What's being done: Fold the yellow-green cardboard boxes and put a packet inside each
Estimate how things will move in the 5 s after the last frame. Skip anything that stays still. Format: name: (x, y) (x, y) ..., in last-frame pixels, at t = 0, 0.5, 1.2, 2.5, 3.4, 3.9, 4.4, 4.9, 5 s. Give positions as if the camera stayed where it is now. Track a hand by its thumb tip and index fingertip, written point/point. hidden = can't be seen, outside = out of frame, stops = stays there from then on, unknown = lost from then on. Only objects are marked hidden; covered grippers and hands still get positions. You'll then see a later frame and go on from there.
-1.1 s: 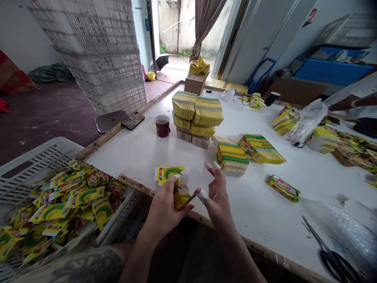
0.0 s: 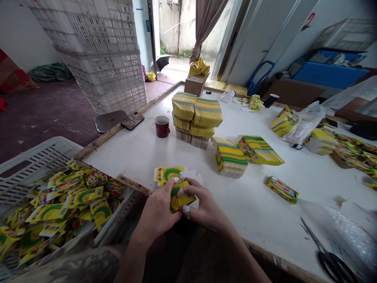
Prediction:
yellow-green cardboard box: (170, 174) (174, 173) (171, 188) (184, 197) (160, 180) (62, 202) stops
yellow-green cardboard box: hidden hidden (174, 174) (174, 174) (174, 174) (174, 173) (164, 190) (177, 189) (177, 196)
left hand: (180, 209)/(176, 181) (115, 179)/(132, 172) (157, 188)/(163, 179) (189, 212)/(184, 188) (159, 188)/(150, 172) (128, 183)/(140, 175) (150, 195)/(165, 183) (185, 206)/(164, 170) (187, 208)/(176, 179)
right hand: (185, 209)/(180, 190) (186, 186)/(183, 173) (178, 198)/(177, 189) (184, 203)/(181, 182) (183, 190)/(191, 169) (187, 186)/(188, 172) (172, 207)/(174, 191) (195, 195)/(189, 196) (191, 199)/(184, 195)

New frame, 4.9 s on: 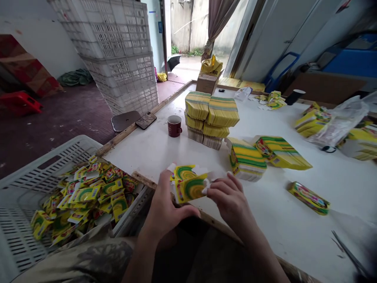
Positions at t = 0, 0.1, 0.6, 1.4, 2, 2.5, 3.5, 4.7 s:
yellow-green cardboard box: (191, 189) (191, 196) (204, 198) (197, 194) (98, 187) stops
yellow-green cardboard box: (185, 171) (185, 171) (185, 171) (185, 171) (186, 173) (178, 190) (206, 201) (198, 196)
left hand: (199, 206)/(177, 169) (200, 209)/(189, 179) (202, 207)/(200, 189) (196, 205)/(188, 180) (148, 183)/(155, 174) (171, 191)/(179, 181) (208, 212)/(201, 188) (194, 207)/(190, 181)
right hand: (209, 196)/(202, 197) (204, 200)/(197, 195) (202, 191)/(198, 175) (198, 205)/(196, 191) (196, 189)/(199, 171) (180, 208)/(182, 190) (205, 195)/(194, 184) (204, 212)/(195, 203)

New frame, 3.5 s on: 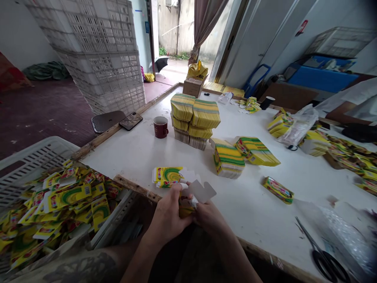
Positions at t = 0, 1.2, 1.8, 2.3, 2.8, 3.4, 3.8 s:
yellow-green cardboard box: (190, 200) (183, 197) (130, 194) (76, 191) stops
yellow-green cardboard box: (169, 175) (169, 175) (172, 175) (149, 197) (174, 187) (190, 198) (185, 195)
left hand: (193, 211)/(186, 188) (180, 208)/(176, 182) (107, 180)/(126, 172) (135, 197)/(155, 190) (168, 194)/(154, 168) (189, 211)/(187, 192) (184, 207)/(180, 181)
right hand: (189, 194)/(180, 185) (189, 212)/(180, 204) (188, 188)/(181, 174) (158, 232)/(162, 198) (196, 189)/(189, 188) (186, 195)/(182, 182) (188, 197)/(182, 179)

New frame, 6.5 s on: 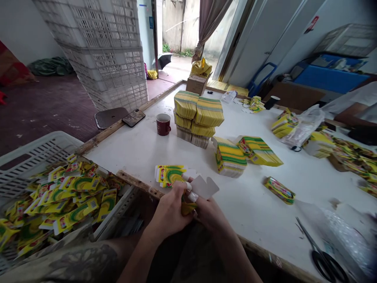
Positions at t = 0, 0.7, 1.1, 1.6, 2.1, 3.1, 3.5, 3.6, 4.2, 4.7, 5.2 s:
yellow-green cardboard box: (191, 197) (183, 192) (103, 177) (68, 205) stops
yellow-green cardboard box: (171, 174) (171, 174) (171, 174) (173, 172) (152, 189) (174, 182) (185, 193) (192, 192) (180, 194) (185, 193) (165, 176)
left hand: (189, 210)/(189, 187) (185, 204)/(177, 178) (103, 188)/(117, 169) (136, 174)/(143, 172) (140, 190)/(158, 175) (167, 185)/(165, 172) (190, 206)/(183, 181) (194, 207)/(187, 181) (185, 199)/(179, 178) (184, 203)/(178, 179) (172, 185)/(157, 169)
right hand: (190, 190)/(187, 175) (186, 204)/(181, 197) (188, 188)/(185, 173) (194, 186)/(186, 172) (165, 217)/(168, 187) (195, 192)/(186, 189) (195, 194)/(204, 173) (197, 191)/(204, 168) (186, 200)/(180, 180) (188, 204)/(183, 194) (187, 179)/(188, 165)

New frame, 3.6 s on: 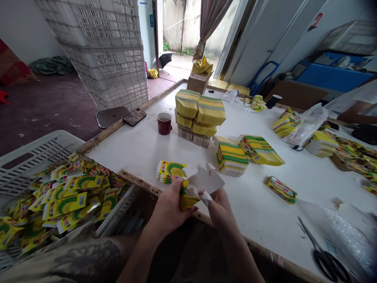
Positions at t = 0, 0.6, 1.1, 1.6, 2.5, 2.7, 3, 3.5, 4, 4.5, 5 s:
yellow-green cardboard box: (193, 191) (181, 193) (186, 192) (166, 175) (134, 170) (104, 180) (48, 198) stops
yellow-green cardboard box: (173, 170) (173, 170) (173, 170) (173, 170) (173, 170) (174, 171) (173, 171) (157, 186) (173, 181) (185, 192) (182, 194)
left hand: (195, 205)/(188, 180) (186, 197)/(179, 177) (184, 202)/(179, 178) (173, 183)/(157, 168) (141, 186)/(131, 169) (97, 186)/(116, 172) (132, 173)/(137, 170) (143, 186)/(158, 176) (159, 177)/(161, 174) (192, 203)/(180, 179) (187, 199)/(180, 177)
right hand: (197, 189)/(205, 167) (186, 199)/(181, 179) (189, 203)/(184, 193) (188, 178)/(189, 164) (186, 184)/(190, 165) (192, 183)/(186, 169) (191, 185)/(184, 169) (173, 203)/(177, 178) (188, 187)/(185, 185) (197, 188)/(208, 166) (186, 198)/(181, 178)

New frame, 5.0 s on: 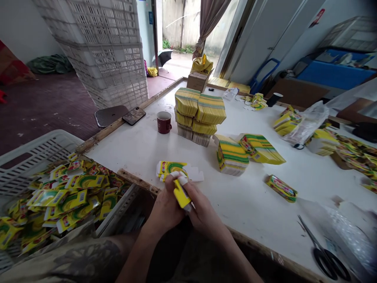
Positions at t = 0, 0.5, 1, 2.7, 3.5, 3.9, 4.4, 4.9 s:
yellow-green cardboard box: (182, 193) (182, 194) (102, 170) (92, 188) stops
yellow-green cardboard box: (173, 168) (173, 168) (173, 168) (171, 184) (186, 192) (188, 196) (184, 189) (181, 190)
left hand: (186, 198)/(180, 177) (184, 204)/(177, 177) (103, 190)/(114, 170) (165, 180)/(166, 178) (188, 201)/(179, 179) (185, 205)/(186, 186) (180, 198)/(177, 178) (182, 199)/(177, 178)
right hand: (186, 198)/(180, 177) (188, 203)/(180, 195) (185, 183)/(184, 165) (182, 191)/(179, 187) (188, 188)/(181, 175) (185, 189)/(179, 175) (189, 194)/(188, 172) (184, 198)/(185, 182)

